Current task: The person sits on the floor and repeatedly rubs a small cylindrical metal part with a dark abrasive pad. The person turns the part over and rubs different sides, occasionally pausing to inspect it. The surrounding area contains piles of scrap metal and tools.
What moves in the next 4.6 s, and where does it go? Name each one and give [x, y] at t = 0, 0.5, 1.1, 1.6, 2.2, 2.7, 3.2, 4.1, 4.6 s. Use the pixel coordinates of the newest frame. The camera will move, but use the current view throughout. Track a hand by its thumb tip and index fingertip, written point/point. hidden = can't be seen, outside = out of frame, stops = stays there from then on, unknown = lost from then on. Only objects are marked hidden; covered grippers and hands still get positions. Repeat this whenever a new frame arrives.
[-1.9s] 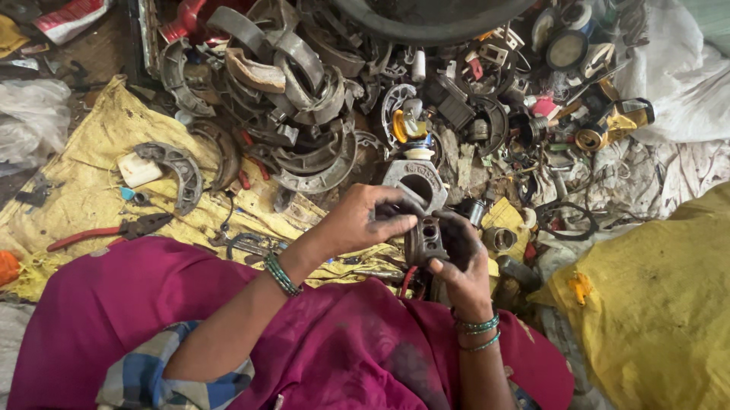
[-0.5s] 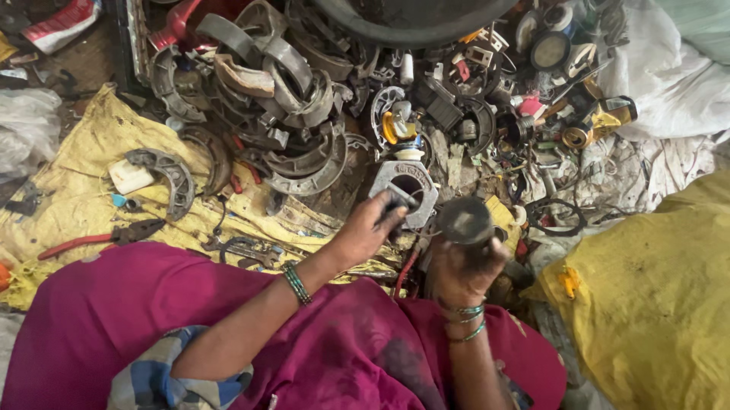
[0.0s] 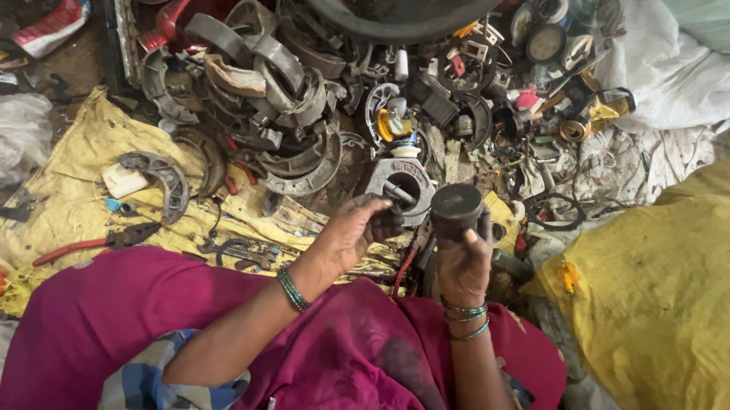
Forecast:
dark grooved metal piston: [456, 212] [467, 209] [449, 208] [423, 229] [418, 228] [419, 226] [421, 226] [423, 227] [424, 232]
left hand: [386, 202]/[389, 203] [374, 191]/[376, 191] [426, 37]/outside [413, 258]/[432, 196] [416, 254]/[415, 201] [415, 251]/[413, 203] [413, 247]/[414, 202] [409, 265]/[422, 205] [408, 264]/[422, 204]
right hand: [469, 237]/[476, 200] [491, 220]/[475, 197] [471, 213]/[460, 205] [456, 216]/[432, 207] [450, 214]/[421, 213] [447, 221]/[431, 215] [442, 232]/[436, 212] [425, 252]/[432, 206] [422, 256]/[435, 212]

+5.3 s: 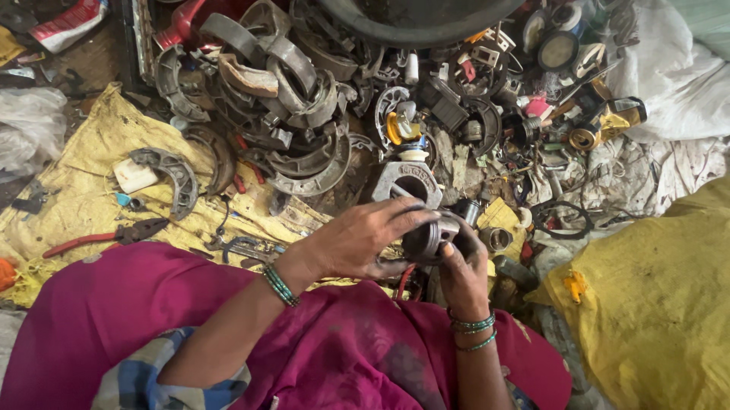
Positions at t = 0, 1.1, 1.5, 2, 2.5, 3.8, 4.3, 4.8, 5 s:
dark grooved metal piston: [431, 237] [423, 233] [418, 239] [412, 245] [411, 244] [435, 232] [421, 237] [437, 227] [431, 223]
left hand: [412, 270]/[435, 211] [418, 238]/[419, 209] [413, 246]/[412, 215] [405, 265]/[393, 240] [391, 245]/[390, 237] [408, 243]/[419, 230] [401, 207]/[406, 194] [401, 236]/[419, 210] [395, 221]/[403, 211]
right hand: [449, 246]/[443, 213] [433, 243]/[431, 214] [424, 247]/[426, 218] [421, 253]/[417, 226] [419, 250]/[418, 226] [462, 223]/[439, 219] [448, 225]/[427, 222] [464, 213]/[430, 215] [460, 215]/[423, 218]

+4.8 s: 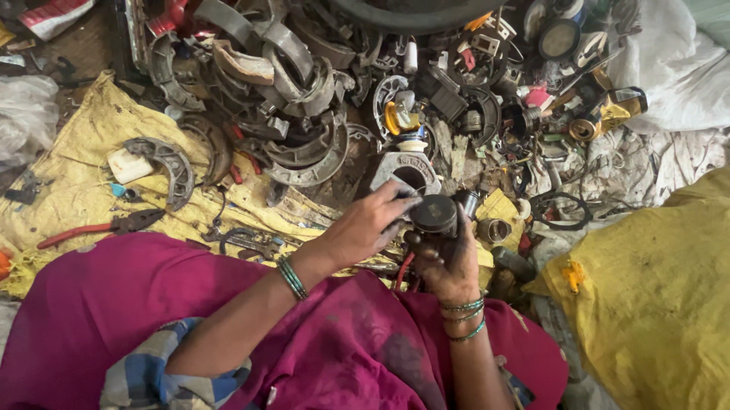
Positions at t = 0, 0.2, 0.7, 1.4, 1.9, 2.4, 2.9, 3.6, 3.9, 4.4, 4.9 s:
dark grooved metal piston: [435, 218] [429, 214] [432, 214] [432, 212] [420, 218] [423, 210] [395, 237] [450, 212] [433, 213] [421, 230] [420, 234]
left hand: [399, 227]/[417, 201] [393, 212]/[400, 201] [398, 228]/[402, 220] [401, 232]/[403, 229] [412, 214]/[403, 207] [407, 223]/[406, 213] [381, 177]/[371, 171] [439, 64]/outside [424, 250]/[442, 176] [414, 262]/[427, 200] [420, 263]/[423, 205]
right hand: [462, 204]/[427, 205] [457, 205]/[421, 209] [458, 207]/[431, 209] [460, 210]/[441, 204] [445, 211]/[421, 209] [440, 214]/[423, 201] [393, 267]/[399, 213] [471, 237]/[463, 192] [470, 218]/[439, 203] [455, 214]/[425, 211] [448, 219]/[425, 212]

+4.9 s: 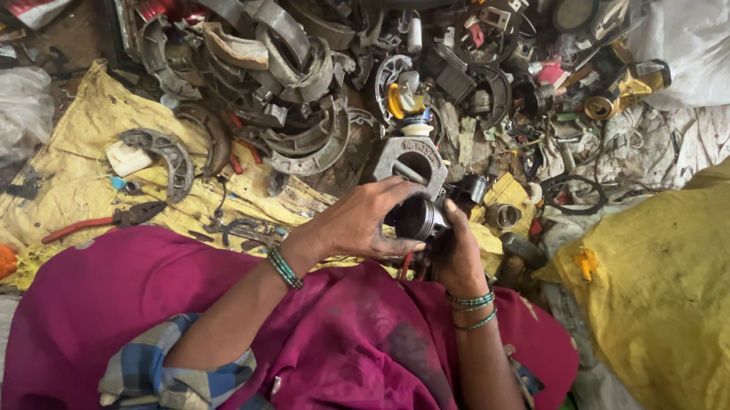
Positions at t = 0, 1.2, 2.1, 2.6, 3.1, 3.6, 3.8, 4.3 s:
left hand: [421, 252]/[425, 191] [409, 246]/[427, 188] [416, 241]/[409, 198] [418, 232]/[412, 200] [413, 252]/[434, 201] [414, 247]/[416, 189] [409, 251]/[416, 191] [410, 248]/[419, 194]
right hand: [452, 205]/[429, 199] [447, 200]/[414, 206] [440, 203]/[414, 207] [439, 204]/[415, 212] [446, 196]/[418, 205] stops

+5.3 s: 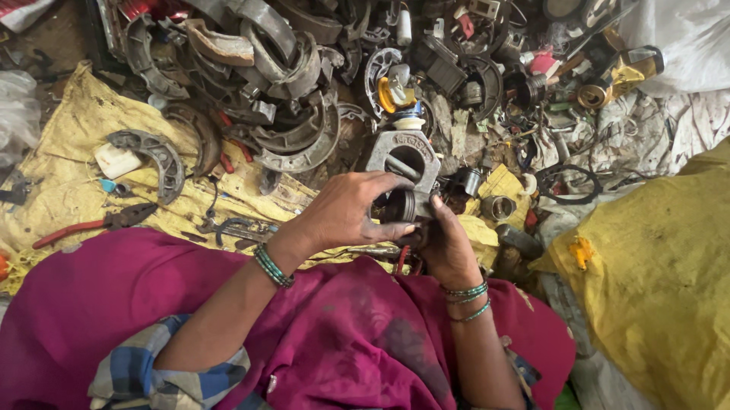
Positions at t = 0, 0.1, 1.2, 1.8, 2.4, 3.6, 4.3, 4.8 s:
dark grooved metal piston: [407, 212] [407, 212] [405, 214] [398, 213] [383, 196] [456, 202] [467, 209] [429, 205]
left hand: [410, 234]/[406, 183] [410, 232]/[406, 183] [414, 232]/[404, 184] [404, 197]/[394, 190] [376, 164]/[390, 175] [393, 156]/[387, 143] [387, 153]/[383, 143] [386, 154]/[383, 142]
right hand: [438, 198]/[411, 194] [439, 199]/[412, 195] [436, 196]/[408, 197] [432, 196]/[403, 204] [411, 217]/[424, 175] [478, 208]/[444, 200] [504, 207]/[467, 189] [405, 200]/[446, 188]

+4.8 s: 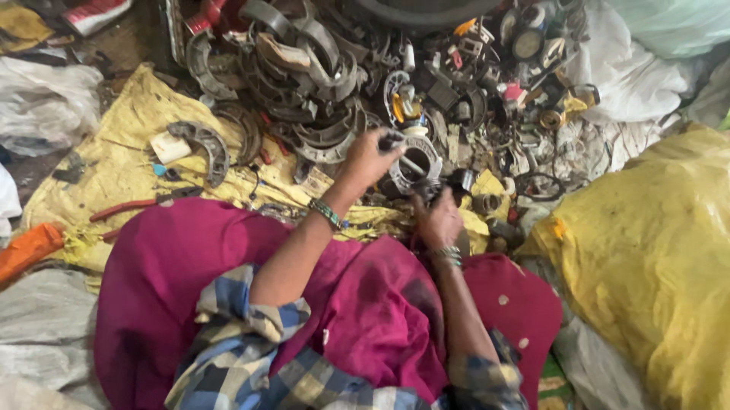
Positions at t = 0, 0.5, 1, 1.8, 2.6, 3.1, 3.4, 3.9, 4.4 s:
dark grooved metal piston: [431, 197] [426, 197] [425, 198] [525, 186] [499, 163] [456, 176] [455, 187] [438, 185] [415, 176]
left hand: [402, 150]/[397, 141] [402, 150]/[394, 141] [402, 153]/[393, 141] [395, 156]/[385, 146] [399, 166]/[386, 148] [402, 171]/[391, 153] [428, 185]/[427, 165] [429, 188]/[436, 173] [410, 164]/[400, 158]
right hand: [412, 192]/[443, 183] [406, 204]/[439, 188] [409, 202]/[439, 186] [474, 189]/[519, 179] [477, 166]/[518, 158] [450, 202]/[460, 183] [481, 187]/[445, 184] [459, 186]/[433, 183] [441, 185]/[417, 188]

